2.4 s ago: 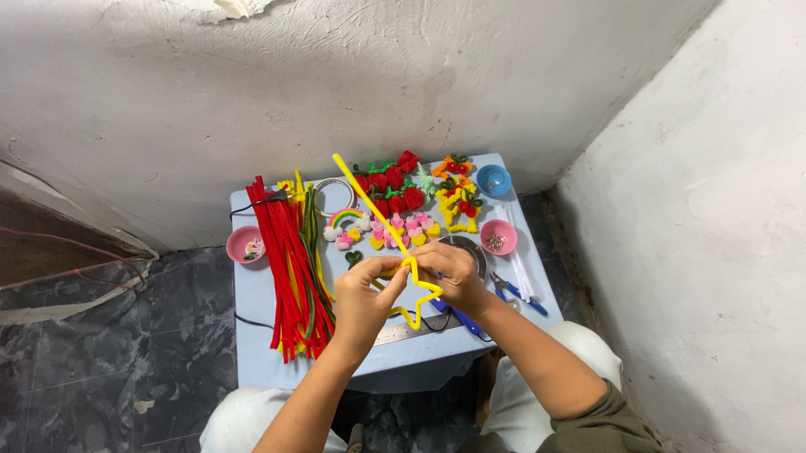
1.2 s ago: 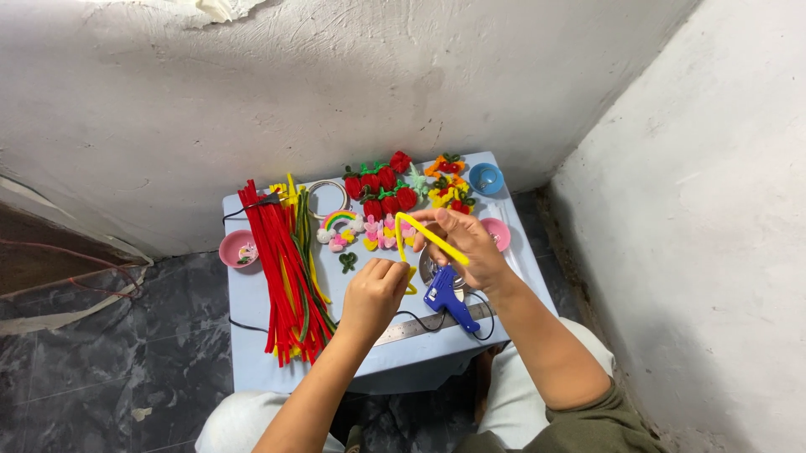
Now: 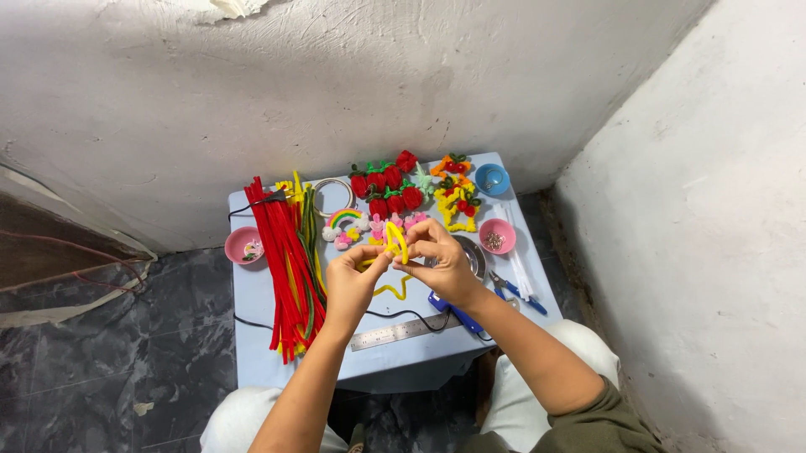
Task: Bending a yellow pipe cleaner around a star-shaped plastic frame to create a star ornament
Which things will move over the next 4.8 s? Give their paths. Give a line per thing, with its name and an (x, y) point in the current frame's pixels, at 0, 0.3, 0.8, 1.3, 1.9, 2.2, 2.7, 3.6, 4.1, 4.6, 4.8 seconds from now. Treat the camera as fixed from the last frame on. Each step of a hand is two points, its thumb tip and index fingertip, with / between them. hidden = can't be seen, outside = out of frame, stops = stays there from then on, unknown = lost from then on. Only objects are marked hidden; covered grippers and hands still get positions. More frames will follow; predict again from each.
yellow pipe cleaner star with a long tail: (390, 268) (394, 270) (392, 272) (394, 272) (382, 251) (399, 259) (401, 263) (397, 254) (403, 266) stops
left hand: (392, 255)/(389, 250) (399, 259)/(396, 254) (400, 255)/(392, 249) (396, 257)/(393, 252) (377, 251)/(375, 241) (399, 260)/(398, 251) (401, 264)/(397, 257) (402, 262)/(404, 255) (403, 265)/(402, 247) (404, 264)/(400, 258) (403, 268)/(400, 260)
right hand: (392, 264)/(401, 262) (398, 264)/(410, 245) (414, 276)/(402, 263) (420, 240)/(415, 234) (453, 222)/(445, 221) (415, 248)/(402, 240) (409, 266)/(399, 269) (408, 254)/(406, 243) (404, 258)/(403, 248) (403, 260)/(404, 250) (402, 265)/(403, 255)

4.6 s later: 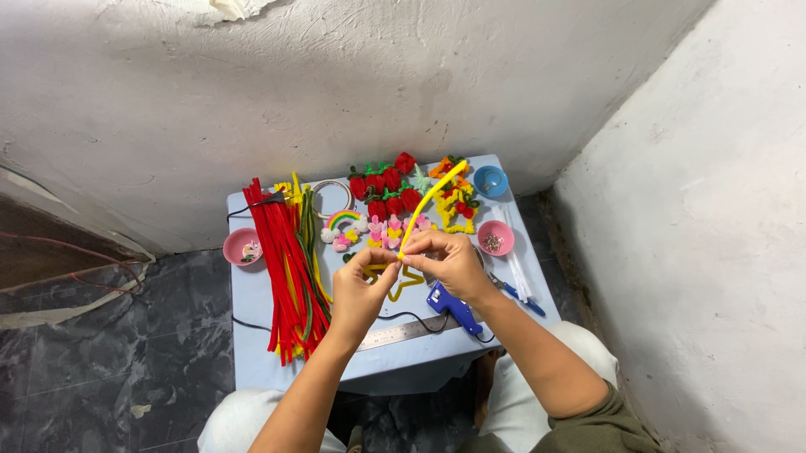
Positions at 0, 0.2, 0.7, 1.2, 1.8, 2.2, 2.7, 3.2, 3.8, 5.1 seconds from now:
yellow pipe cleaner star with a long tail: (401, 269) (400, 272) (396, 277) (389, 283) (387, 287) (386, 291) (384, 294) (384, 292) (385, 286) (384, 283)
left hand: (402, 265)/(398, 260) (401, 269)/(399, 262) (398, 265)/(401, 245) (386, 276)/(390, 258) (383, 280)/(385, 264) (382, 277)/(387, 273) (381, 279)/(381, 278) (379, 283)/(383, 280) (387, 287)/(386, 276) (385, 281)/(381, 273)
right hand: (401, 262)/(403, 252) (401, 267)/(402, 256) (405, 244)/(398, 246) (394, 262)/(395, 259) (390, 261)/(392, 258) (392, 263)/(394, 262) (393, 260)/(396, 257) (389, 282)/(386, 277) (391, 274)/(388, 273) (388, 262)/(385, 256)

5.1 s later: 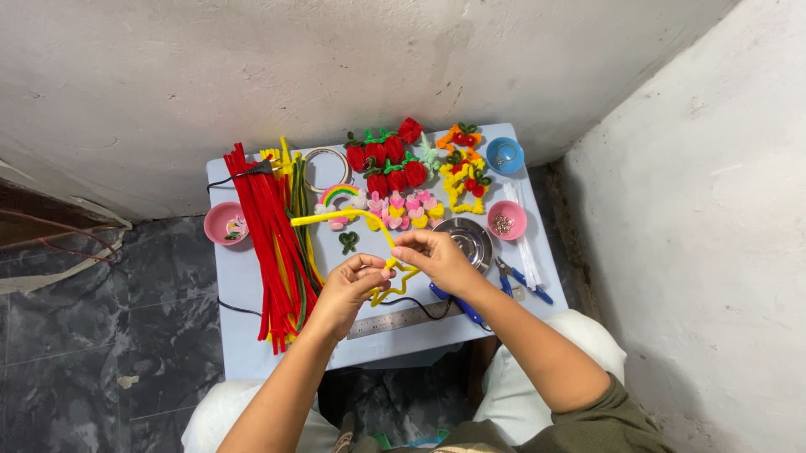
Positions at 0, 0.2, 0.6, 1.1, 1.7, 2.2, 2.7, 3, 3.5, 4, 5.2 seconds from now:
yellow pipe cleaner star with a long tail: (389, 274) (391, 276) (394, 278) (392, 283) (390, 279) (395, 289) (396, 288) (398, 294) (399, 298) (378, 278) (387, 287)
left hand: (391, 273)/(386, 263) (395, 274)/(395, 266) (394, 271)/(397, 267) (397, 271)/(398, 271) (388, 270)/(392, 267) (388, 273)/(393, 273) (394, 280)/(396, 272) (397, 282)/(402, 272) (401, 284)/(401, 275) (380, 263)/(375, 258) (377, 271)/(379, 260)
right hand: (395, 252)/(390, 245) (392, 258)/(390, 253) (391, 256)/(389, 253) (388, 261)/(386, 260) (389, 265)/(392, 256) (391, 267)/(393, 259) (394, 249)/(388, 239) (387, 268)/(373, 256) (385, 270)/(379, 271) (370, 312)/(381, 303) (391, 279)/(391, 271)

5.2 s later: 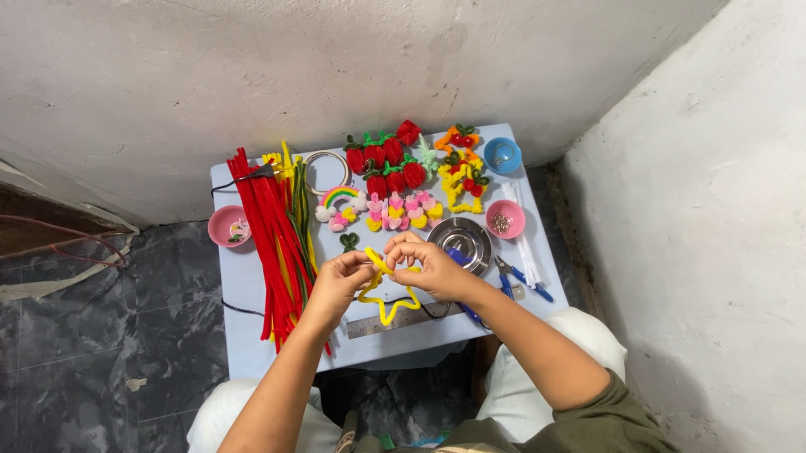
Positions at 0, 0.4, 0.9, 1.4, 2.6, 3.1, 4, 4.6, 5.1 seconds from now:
yellow pipe cleaner star with a long tail: (387, 287) (384, 288) (377, 288) (369, 279) (396, 285) (398, 289) (397, 285) (400, 277) (388, 274)
left hand: (378, 271)/(379, 260) (382, 267)/(380, 260) (369, 264)/(374, 257) (357, 262)/(363, 249) (389, 277)/(387, 265) (388, 278)/(386, 269) (390, 279)/(389, 268) (398, 280)/(397, 274) (374, 261)/(372, 257)
right hand: (390, 278)/(390, 270) (395, 259)/(391, 260) (404, 260)/(399, 259) (427, 242)/(424, 242) (399, 275)/(393, 276) (397, 275)/(398, 278) (398, 260)/(399, 260) (408, 226)/(397, 230) (396, 293)/(395, 281)

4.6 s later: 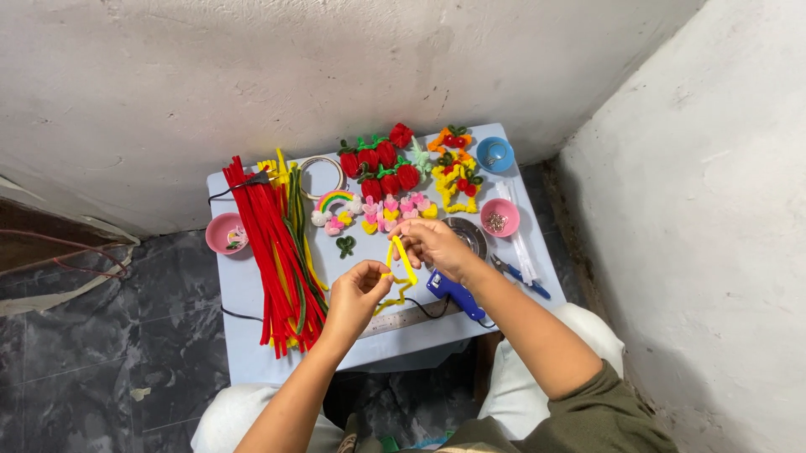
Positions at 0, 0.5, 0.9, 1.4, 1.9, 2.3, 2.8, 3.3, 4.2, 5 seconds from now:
yellow pipe cleaner star with a long tail: (394, 278) (382, 275) (383, 277) (380, 281) (377, 285) (361, 278) (369, 285) (380, 286) stops
left hand: (393, 281)/(391, 275) (368, 262)/(366, 259) (378, 268)/(377, 254) (377, 265)/(375, 253) (372, 259)/(373, 251) (358, 260)/(356, 250) (370, 262)/(371, 252) (374, 263)/(374, 258) (365, 260)/(368, 255) (365, 263)/(367, 252)
right hand: (400, 227)/(390, 232) (390, 293)/(389, 282) (382, 283)/(386, 276) (382, 285)/(383, 266) (382, 277)/(379, 280) (393, 256)/(391, 250) (364, 290)/(363, 280) (381, 271)/(380, 266) (402, 253)/(397, 252) (391, 282)/(386, 279)

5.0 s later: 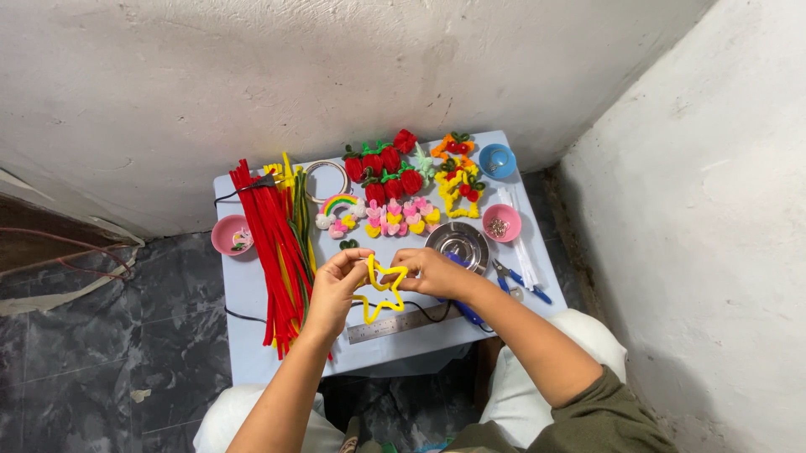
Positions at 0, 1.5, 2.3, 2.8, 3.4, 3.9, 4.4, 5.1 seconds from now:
left hand: (368, 266)/(370, 255) (384, 283)/(389, 276) (386, 274)/(387, 269) (384, 271)/(382, 267) (383, 273)/(382, 266) (382, 273)/(383, 265) (384, 270)/(381, 260) (376, 268)/(378, 254)
right hand: (393, 285)/(388, 282) (402, 267)/(398, 273) (390, 273)/(388, 263) (389, 270)/(386, 265) (395, 266)/(385, 267) (394, 266)/(389, 264) (390, 269)/(387, 265) (392, 259)/(385, 256)

